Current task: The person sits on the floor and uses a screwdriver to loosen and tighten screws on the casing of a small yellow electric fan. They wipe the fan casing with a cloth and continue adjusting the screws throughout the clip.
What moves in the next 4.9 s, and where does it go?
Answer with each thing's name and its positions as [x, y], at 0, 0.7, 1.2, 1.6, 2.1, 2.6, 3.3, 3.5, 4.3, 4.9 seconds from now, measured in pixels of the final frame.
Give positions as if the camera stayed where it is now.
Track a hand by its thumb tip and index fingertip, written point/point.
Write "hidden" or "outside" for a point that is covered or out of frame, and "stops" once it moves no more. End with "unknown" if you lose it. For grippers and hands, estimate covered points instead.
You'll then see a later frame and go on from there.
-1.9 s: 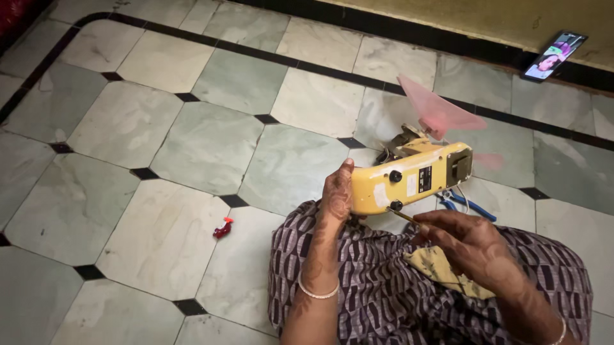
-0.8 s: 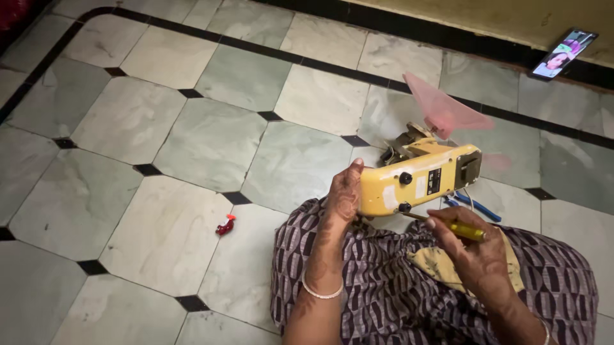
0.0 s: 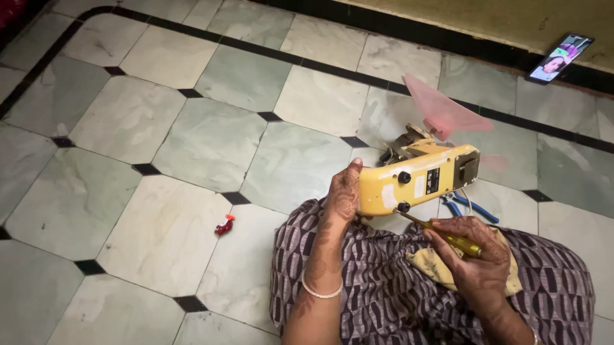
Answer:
yellow-handled screwdriver: [438, 232] [435, 231] [426, 231] [431, 228] [433, 221] [435, 224] [432, 222] [434, 228] [431, 233] [435, 224]
right hand: [428, 236]/[435, 223] [439, 236]/[437, 231] [440, 248]/[429, 238] [434, 243]/[434, 225] [451, 237]/[455, 217] [446, 245]/[447, 217] [449, 237]/[445, 221] [449, 236]/[440, 217] [426, 244]/[446, 231] [435, 232]/[450, 216]

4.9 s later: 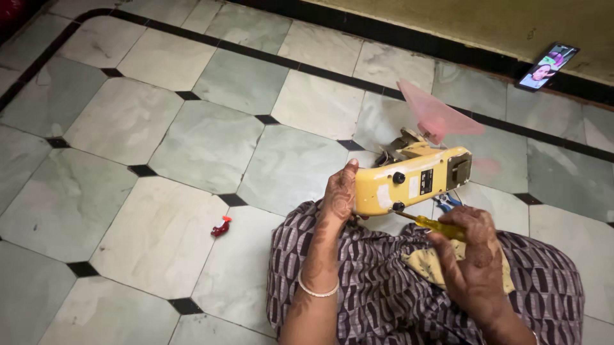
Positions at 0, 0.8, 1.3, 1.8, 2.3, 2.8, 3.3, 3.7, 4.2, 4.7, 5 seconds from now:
yellow-handled screwdriver: [432, 224] [428, 230] [419, 230] [412, 219] [425, 230] [420, 236] [427, 232] [422, 231] [413, 226] [416, 222] [413, 214]
right hand: [431, 233]/[446, 216] [428, 241]/[427, 226] [426, 234]/[412, 222] [433, 234]/[410, 218] [417, 234]/[413, 224] [418, 244]/[418, 226] [422, 239]/[422, 225] [423, 243]/[421, 228] [409, 235]/[412, 224] [418, 228]/[417, 218] [438, 227]/[414, 213]

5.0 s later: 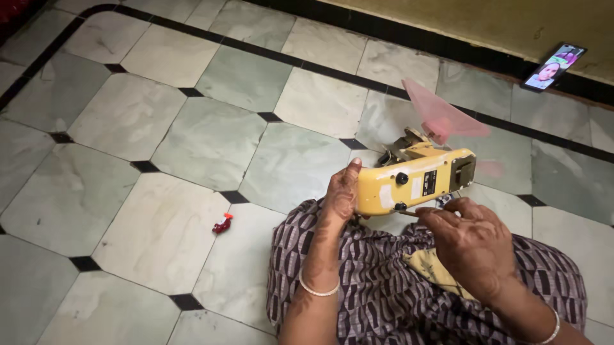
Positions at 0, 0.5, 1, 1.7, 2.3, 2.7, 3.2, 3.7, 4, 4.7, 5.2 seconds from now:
yellow-handled screwdriver: [417, 215] [420, 224] [429, 234] [424, 228] [423, 229] [410, 223] [429, 230] [422, 234] [418, 228] [430, 228] [437, 227]
right hand: [443, 227]/[419, 213] [419, 231]/[417, 218] [425, 245]/[425, 227] [430, 242]/[418, 224] [418, 233]/[425, 229] [422, 242]/[411, 225] [422, 237]/[427, 209] [428, 241]/[435, 215] [434, 246]/[418, 230] [445, 244]/[437, 225] [441, 242]/[439, 223]

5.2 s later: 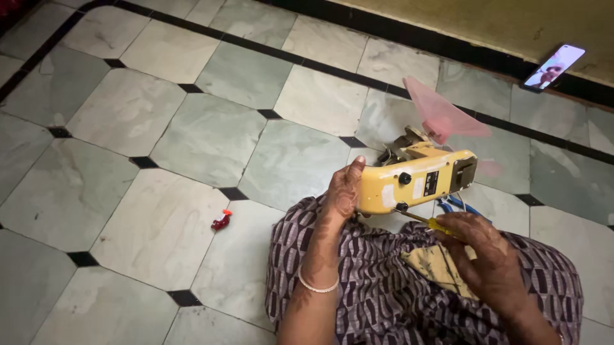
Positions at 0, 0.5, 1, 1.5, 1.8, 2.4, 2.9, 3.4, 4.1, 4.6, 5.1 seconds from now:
yellow-handled screwdriver: [436, 225] [429, 229] [432, 226] [421, 232] [420, 226] [422, 228] [415, 221] [424, 235] [420, 234] [447, 241] [440, 240]
right hand: [441, 240]/[439, 222] [439, 244]/[434, 220] [444, 241]/[434, 229] [422, 244]/[422, 228] [423, 238]/[422, 226] [428, 239]/[419, 223] [436, 234]/[417, 221] [424, 247]/[420, 231] [426, 247]/[415, 230] [448, 256]/[448, 235] [435, 249]/[436, 232]

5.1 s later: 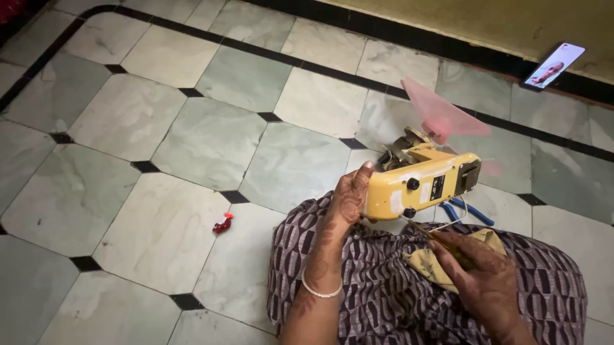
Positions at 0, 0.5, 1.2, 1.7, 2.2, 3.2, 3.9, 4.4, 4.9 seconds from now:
yellow-handled screwdriver: [441, 241] [440, 240] [440, 240] [434, 238] [433, 234] [422, 229] [432, 239] [426, 230] [425, 238]
right hand: [436, 250]/[437, 233] [438, 248]/[438, 229] [433, 243]/[436, 235] [433, 245]/[439, 224] [434, 237]/[439, 216] [431, 241]/[426, 230] [428, 244]/[428, 237] [417, 234]/[424, 227] [424, 250]/[423, 234]

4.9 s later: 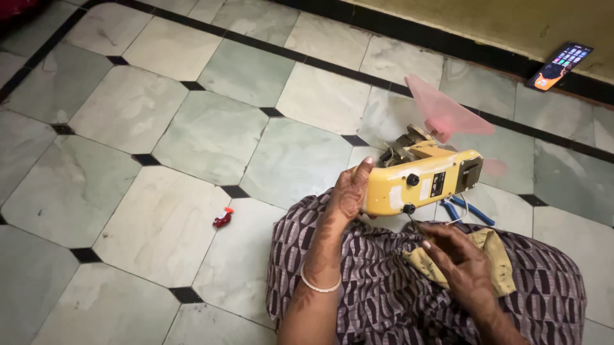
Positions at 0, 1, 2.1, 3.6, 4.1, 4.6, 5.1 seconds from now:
yellow-handled screwdriver: [427, 237] [413, 244] [431, 229] [473, 247] [472, 248] [474, 241] [473, 238]
left hand: [369, 158]/[381, 175] [384, 186]/[404, 184] [406, 203]/[409, 181] [385, 200]/[394, 185] [387, 201]/[395, 186] [380, 200]/[391, 183] [378, 200]/[390, 183]
right hand: [426, 249]/[425, 233] [409, 251]/[414, 192] [424, 237]/[422, 175] [473, 259]/[472, 242] [472, 259]/[473, 243] [500, 248]/[492, 243] [486, 259]/[495, 250]

